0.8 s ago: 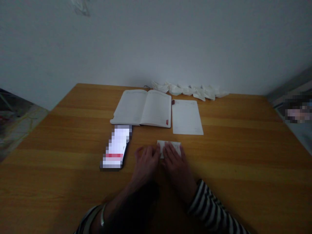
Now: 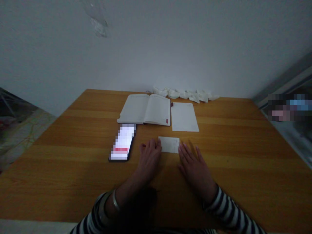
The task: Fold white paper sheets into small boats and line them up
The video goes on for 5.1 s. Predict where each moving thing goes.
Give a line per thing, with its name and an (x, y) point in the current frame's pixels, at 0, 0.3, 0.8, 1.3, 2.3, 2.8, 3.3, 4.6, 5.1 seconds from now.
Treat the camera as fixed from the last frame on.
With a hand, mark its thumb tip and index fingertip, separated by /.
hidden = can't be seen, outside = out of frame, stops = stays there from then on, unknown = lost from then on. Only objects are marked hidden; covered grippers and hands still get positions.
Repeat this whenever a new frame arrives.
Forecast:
left hand: (156, 150)/(160, 141) (157, 149)/(161, 141) (155, 162)/(160, 153) (160, 157)/(165, 147) (161, 147)/(164, 142) (170, 155)/(174, 149) (167, 158)/(171, 148) (166, 141)/(163, 146) (165, 141)/(163, 144)
right hand: (178, 163)/(177, 148) (168, 161)/(168, 148) (170, 161)/(168, 149) (168, 162)/(167, 150) (173, 149)/(168, 142) (175, 146)/(172, 146) (172, 155)/(167, 141) (176, 144)/(178, 147) (176, 145)/(178, 147)

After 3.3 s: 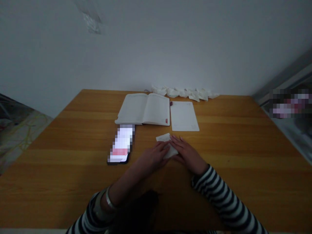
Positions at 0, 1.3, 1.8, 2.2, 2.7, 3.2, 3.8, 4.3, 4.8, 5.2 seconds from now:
left hand: (168, 159)/(172, 149) (167, 142)/(164, 147) (165, 141)/(164, 145) (165, 141)/(164, 144) (165, 141)/(163, 142) (165, 141)/(164, 142) (165, 141)/(165, 142) (165, 141)/(164, 143) (164, 140)/(164, 142) (160, 142)/(159, 139)
right hand: (173, 156)/(167, 142) (177, 144)/(178, 148) (176, 146)/(179, 148) (178, 144)/(180, 148) (178, 143)/(179, 146) (174, 147)/(172, 145) (178, 155)/(176, 143) (167, 159)/(169, 146) (161, 162)/(161, 148) (159, 168)/(157, 151)

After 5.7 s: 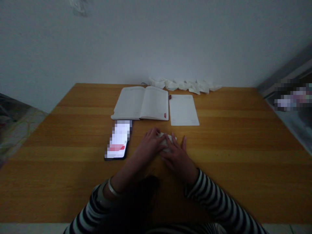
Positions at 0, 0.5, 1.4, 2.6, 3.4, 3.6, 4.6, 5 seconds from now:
small folded white paper: (167, 141) (169, 136) (172, 137) (174, 137) (173, 137) (173, 137) (174, 136) (176, 137)
left hand: (165, 145)/(167, 137) (161, 140)/(165, 133) (163, 144)/(164, 145) (164, 135)/(162, 137) (162, 131)/(160, 135) (159, 132)/(162, 130) (161, 146)/(165, 136) (170, 145)/(175, 135)
right hand: (162, 158)/(158, 154) (172, 140)/(177, 127) (171, 145)/(170, 145) (177, 135)/(178, 139) (178, 135)/(180, 139) (178, 135)/(180, 139) (179, 135)/(179, 138) (178, 134)/(177, 135)

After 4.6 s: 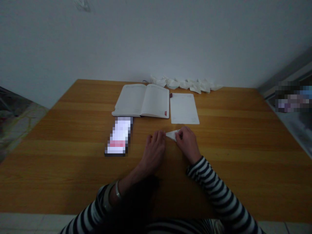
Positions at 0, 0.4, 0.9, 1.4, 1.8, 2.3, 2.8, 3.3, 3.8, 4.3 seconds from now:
small folded white paper: (174, 135) (175, 135) (177, 135) (176, 135) (173, 135) (170, 133) (176, 146) (176, 139) (167, 134) (167, 135)
left hand: (161, 143)/(165, 134) (170, 143)/(175, 133) (168, 144)/(173, 134) (157, 145)/(163, 134) (165, 140)/(172, 133) (163, 139)/(169, 134) (168, 139)/(170, 137) (169, 140)/(172, 140) (162, 140)/(169, 134) (157, 147)/(167, 139)
right hand: (179, 133)/(179, 136) (178, 132)/(177, 133) (177, 150)/(177, 138) (177, 152)/(177, 139) (176, 144)/(172, 138) (174, 136)/(171, 132) (175, 137)/(175, 125) (180, 137)/(177, 133) (174, 145)/(166, 143) (178, 143)/(169, 139)

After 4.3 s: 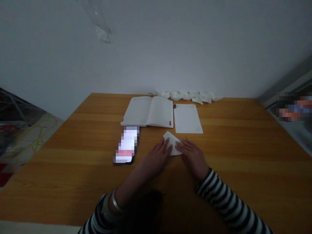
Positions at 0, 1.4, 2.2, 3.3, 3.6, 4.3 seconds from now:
small folded white paper: (172, 144) (176, 149) (179, 147) (176, 146) (176, 147) (175, 156)
left hand: (163, 156)/(172, 148) (175, 148)/(169, 132) (173, 152)/(173, 145) (171, 148)/(175, 143) (172, 150)/(175, 147) (172, 155)/(172, 154)
right hand: (183, 152)/(174, 148) (180, 149)/(179, 140) (182, 151)/(181, 145) (180, 151)/(180, 147) (181, 151)/(179, 148) (182, 151)/(180, 154)

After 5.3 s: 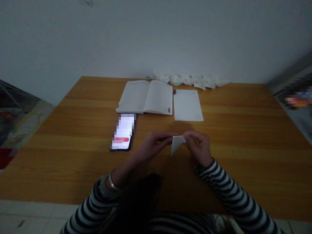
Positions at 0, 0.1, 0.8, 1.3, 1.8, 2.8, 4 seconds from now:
left hand: (173, 140)/(179, 137) (172, 140)/(179, 137) (173, 142)/(172, 145) (172, 138)/(171, 144) (169, 138)/(170, 141) (171, 135)/(169, 131) (169, 137)/(173, 137)
right hand: (185, 135)/(183, 139) (184, 136)/(182, 140) (182, 138)/(178, 141) (180, 139)/(177, 141) (179, 139)/(176, 141) (179, 135)/(176, 139) (181, 138)/(177, 138)

